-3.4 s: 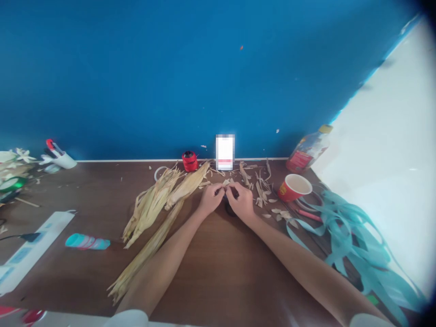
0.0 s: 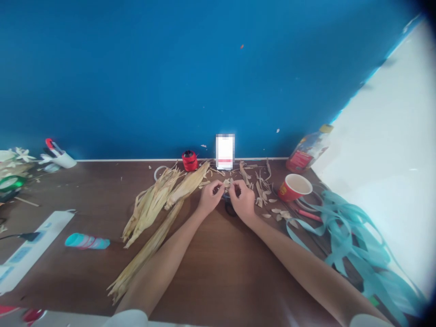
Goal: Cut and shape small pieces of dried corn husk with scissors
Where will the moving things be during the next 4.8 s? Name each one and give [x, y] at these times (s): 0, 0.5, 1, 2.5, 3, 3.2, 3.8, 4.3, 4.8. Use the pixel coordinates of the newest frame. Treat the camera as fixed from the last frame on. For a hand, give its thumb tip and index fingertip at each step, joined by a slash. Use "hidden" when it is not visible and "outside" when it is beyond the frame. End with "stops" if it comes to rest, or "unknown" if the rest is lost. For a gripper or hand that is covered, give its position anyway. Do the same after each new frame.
right hand: [232, 186]/[232, 187] [233, 186]/[232, 186] [231, 186]/[228, 185] [230, 187]/[229, 190] [230, 189]/[229, 191] [230, 189]/[229, 194] [230, 190]/[230, 196] [229, 189]/[229, 195] [229, 189]/[228, 193]

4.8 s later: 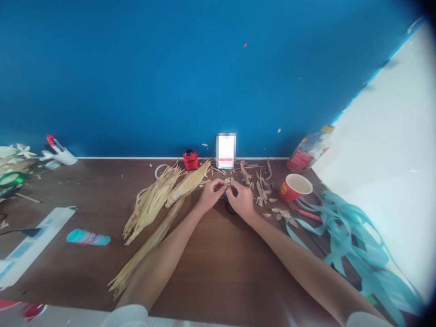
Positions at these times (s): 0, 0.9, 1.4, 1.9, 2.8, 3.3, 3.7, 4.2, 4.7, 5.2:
black-handled scissors: [230, 203] [230, 203] [230, 203] [230, 203] [230, 203] [227, 198] [226, 196] [225, 190] [229, 184] [226, 188]
small corn husk petal: [228, 183] [216, 179] [213, 180] [216, 181] hidden hidden hidden hidden hidden hidden
short corn husk strip: [245, 172] [245, 172] [245, 172] [244, 173] [224, 177] [216, 171] [210, 171] [207, 168] [201, 168] [202, 171]
left hand: [226, 187]/[227, 187] [219, 182]/[221, 181] [216, 182]/[219, 180] [217, 183]/[221, 182] [225, 184]/[221, 184] [219, 181]/[220, 178] [218, 180]/[214, 176] [216, 179]/[210, 170] stops
right hand: [230, 188]/[229, 192] [244, 189]/[243, 192] [270, 198]/[265, 197] [249, 184]/[245, 180] [230, 187]/[227, 184] [233, 203]/[232, 191] [236, 202]/[231, 191] [240, 204]/[234, 194] [231, 192]/[228, 182] [227, 197]/[224, 189]

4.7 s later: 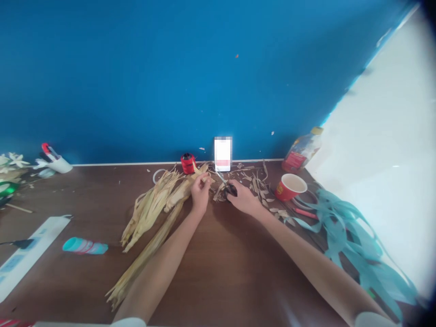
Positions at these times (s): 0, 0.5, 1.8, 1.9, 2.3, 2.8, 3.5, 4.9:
black-handled scissors: [228, 185] [224, 190] [228, 188] [229, 186] [231, 187] [238, 182] [225, 192] [224, 192]
short corn husk strip: [199, 171] [200, 174] [211, 179] [211, 179] [214, 178] [223, 184] [213, 178] [208, 177]
left hand: [210, 180]/[207, 174] [212, 180]/[207, 173] [216, 184]/[211, 171] [215, 183]/[211, 172] [221, 184]/[213, 171] [225, 187]/[225, 186] [214, 179]/[214, 182] [211, 178]/[211, 183]
right hand: [229, 193]/[226, 184] [225, 199]/[222, 191] [229, 195]/[225, 191] [227, 193]/[225, 188] [228, 189]/[228, 184] [235, 185]/[239, 174] [224, 198]/[222, 190] [226, 199]/[220, 190]

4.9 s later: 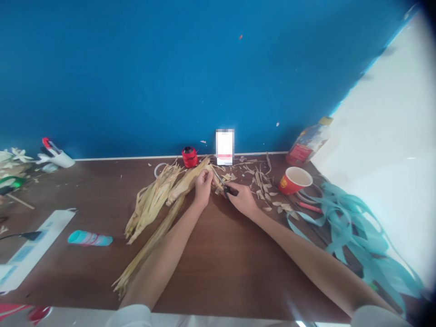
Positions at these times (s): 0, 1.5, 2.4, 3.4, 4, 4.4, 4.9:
black-handled scissors: [226, 186] [236, 180] [246, 188] [235, 180] [237, 179] [239, 179] [244, 175]
short corn husk strip: [210, 171] [214, 170] [225, 173] [217, 174] [228, 179] [228, 179] [215, 174]
left hand: [212, 172]/[213, 176] [214, 173]/[214, 171] [226, 185]/[225, 172] [217, 174]/[214, 169] [230, 183]/[228, 182] [230, 184]/[228, 185] [219, 174]/[216, 170]
right hand: [228, 193]/[222, 184] [233, 184]/[232, 182] [241, 193]/[240, 192] [231, 187]/[232, 179] [232, 182]/[235, 173] [234, 183]/[234, 174] [238, 179]/[240, 171]

